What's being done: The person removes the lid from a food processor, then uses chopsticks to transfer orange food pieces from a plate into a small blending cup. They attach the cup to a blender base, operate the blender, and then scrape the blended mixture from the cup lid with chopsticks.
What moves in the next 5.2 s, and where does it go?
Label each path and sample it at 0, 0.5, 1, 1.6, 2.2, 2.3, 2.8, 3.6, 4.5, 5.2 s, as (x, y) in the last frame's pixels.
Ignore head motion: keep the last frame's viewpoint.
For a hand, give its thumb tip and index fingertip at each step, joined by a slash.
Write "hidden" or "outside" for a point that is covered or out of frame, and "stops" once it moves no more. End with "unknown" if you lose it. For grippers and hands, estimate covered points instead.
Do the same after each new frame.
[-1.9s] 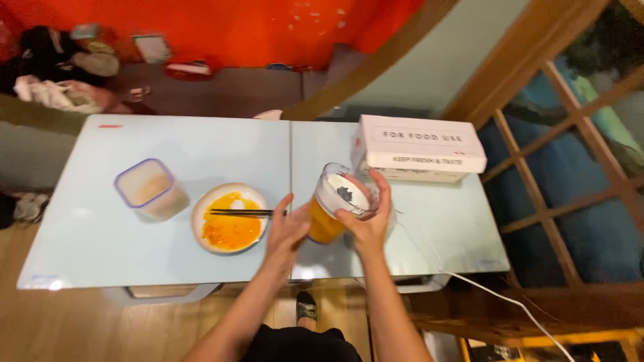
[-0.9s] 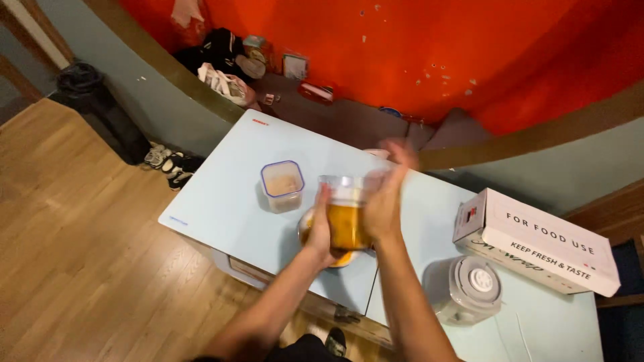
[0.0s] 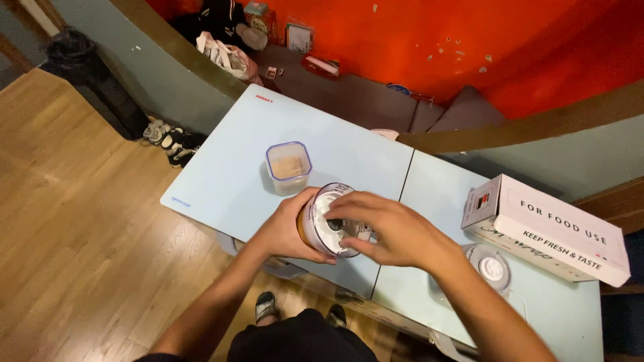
clear blending cup: (325, 221) (327, 226) (308, 226) (302, 216) (299, 207) (297, 205) (288, 203) stops
white blade lid: (333, 220) (334, 225) (311, 224) (304, 214) (303, 204) (302, 200) (313, 201) (298, 214) (275, 204) (275, 202)
pair of black chopsticks: (364, 214) (364, 214) (364, 214) (364, 214) (364, 214) (364, 214) (364, 214) (364, 214) (360, 212) (360, 201)
left hand: (333, 259)/(333, 193) (338, 264)/(330, 199) (322, 252)/(309, 199) (314, 236)/(296, 192) (311, 225)/(286, 185) (310, 225)/(282, 183) (303, 221)/(271, 186) (269, 236)/(275, 233) (249, 204)/(260, 200) (250, 201)/(261, 198)
right hand: (345, 237)/(332, 212) (330, 234)/(336, 212) (311, 224)/(319, 215) (306, 204)/(316, 209) (303, 202)/(309, 195) (304, 200)/(308, 193) (318, 201)/(315, 189) (306, 221)/(307, 210) (389, 221)/(383, 235) (366, 192)/(353, 206)

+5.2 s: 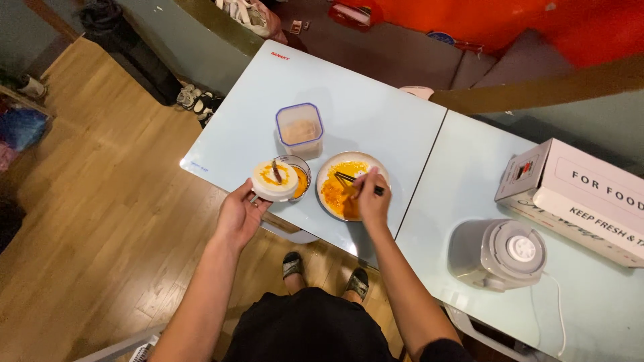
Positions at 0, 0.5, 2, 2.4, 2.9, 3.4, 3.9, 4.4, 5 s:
pair of black chopsticks: (358, 183) (322, 214) (314, 217) (312, 212) (328, 205) (326, 191) (323, 191) (314, 197) (302, 208)
right hand: (374, 170)/(360, 185) (350, 228)/(330, 221) (340, 221)/(321, 230) (332, 222)/(319, 225) (363, 203)/(343, 211) (356, 190)/(340, 197) (352, 191)/(337, 200) (345, 199)/(329, 207) (324, 211)/(313, 220)

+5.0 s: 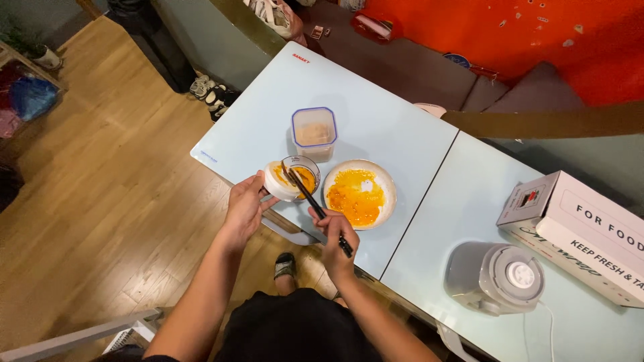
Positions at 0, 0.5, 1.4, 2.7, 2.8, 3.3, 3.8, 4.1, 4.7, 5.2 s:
left hand: (260, 171)/(274, 175) (264, 174)/(275, 175) (259, 177)/(269, 178) (259, 171)/(275, 175) (260, 171)/(275, 176) (269, 169)/(281, 177) (267, 161)/(273, 176) (269, 164)/(274, 176) (270, 166)/(275, 178) (283, 179)/(288, 182)
right hand: (334, 217)/(322, 225) (335, 223)/(322, 229) (312, 229)/(309, 230) (328, 223)/(320, 231) (327, 225)/(318, 232) (322, 227)/(314, 234) (321, 225)/(314, 231) (326, 223)/(320, 228) (325, 229)/(318, 236) (344, 226)/(327, 232)

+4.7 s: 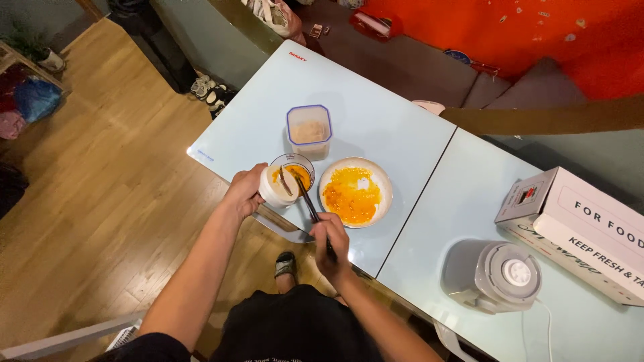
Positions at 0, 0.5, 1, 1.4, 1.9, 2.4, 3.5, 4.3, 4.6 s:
white blade lid: (279, 186) (283, 168) (283, 171) (277, 167) (277, 167) (283, 174) (273, 169) stops
left hand: (266, 164)/(272, 176) (279, 177)/(284, 180) (285, 186)/(289, 187) (284, 184)/(286, 185) (283, 184)/(285, 183) (288, 194)/(288, 192) (280, 191)/(282, 188) (275, 192)/(277, 192) (276, 193)/(277, 193)
right hand: (320, 226)/(314, 233) (339, 224)/(323, 230) (346, 212)/(332, 219) (323, 217)/(310, 226) (335, 216)/(320, 223) (328, 214)/(313, 225) (312, 231)/(308, 235) (309, 230)/(308, 234) (306, 228)/(305, 231)

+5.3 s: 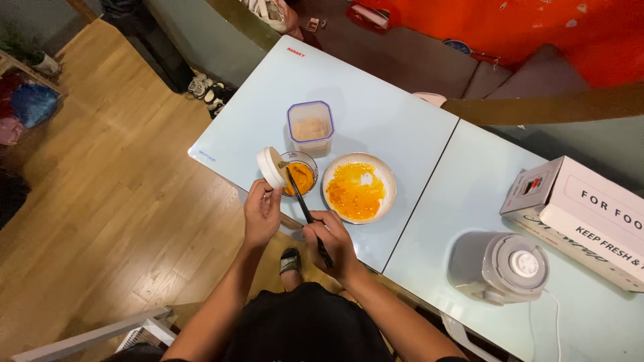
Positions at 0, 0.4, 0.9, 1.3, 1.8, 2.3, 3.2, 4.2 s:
white blade lid: (273, 168) (276, 168) (275, 167) (272, 165) (257, 166) (256, 169) (257, 172) (258, 176)
pair of black chopsticks: (309, 217) (306, 218) (309, 215) (311, 215) (323, 187) (317, 192) (315, 180) (308, 182)
left hand: (278, 188)/(280, 188) (281, 188)/(282, 188) (280, 187)/(280, 187) (276, 185)/(277, 185) (245, 183)/(247, 183) (241, 184)/(246, 183) (240, 187)/(245, 184) (235, 188)/(242, 182)
right hand: (306, 230)/(306, 228) (305, 232)/(305, 231) (307, 230)/(306, 225) (306, 227)/(305, 222) (327, 178)/(319, 193) (338, 181)/(324, 198) (317, 164)/(326, 167) (311, 165)/(311, 182)

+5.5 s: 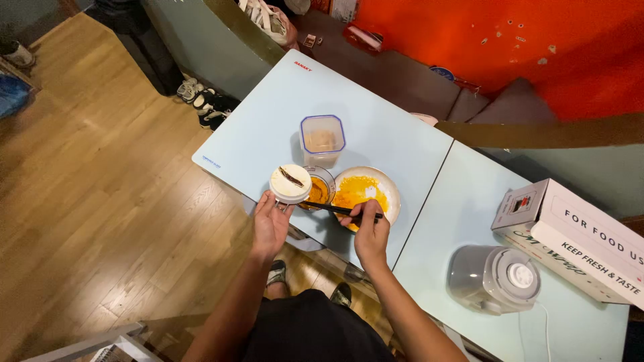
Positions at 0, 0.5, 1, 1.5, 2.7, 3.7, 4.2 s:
pair of black chopsticks: (341, 210) (346, 198) (353, 206) (352, 214) (349, 214) (351, 219) (342, 219)
left hand: (270, 193)/(275, 189) (262, 188)/(268, 185) (257, 192)/(263, 191) (259, 195)/(265, 194) (293, 206)/(297, 208) (301, 203)/(301, 208) (277, 197)/(281, 199)
right hand: (370, 201)/(354, 214) (382, 184)/(361, 208) (398, 205)/(369, 215) (387, 220)/(363, 228) (390, 233)/(360, 236) (379, 228)/(356, 244) (361, 234)/(348, 242)

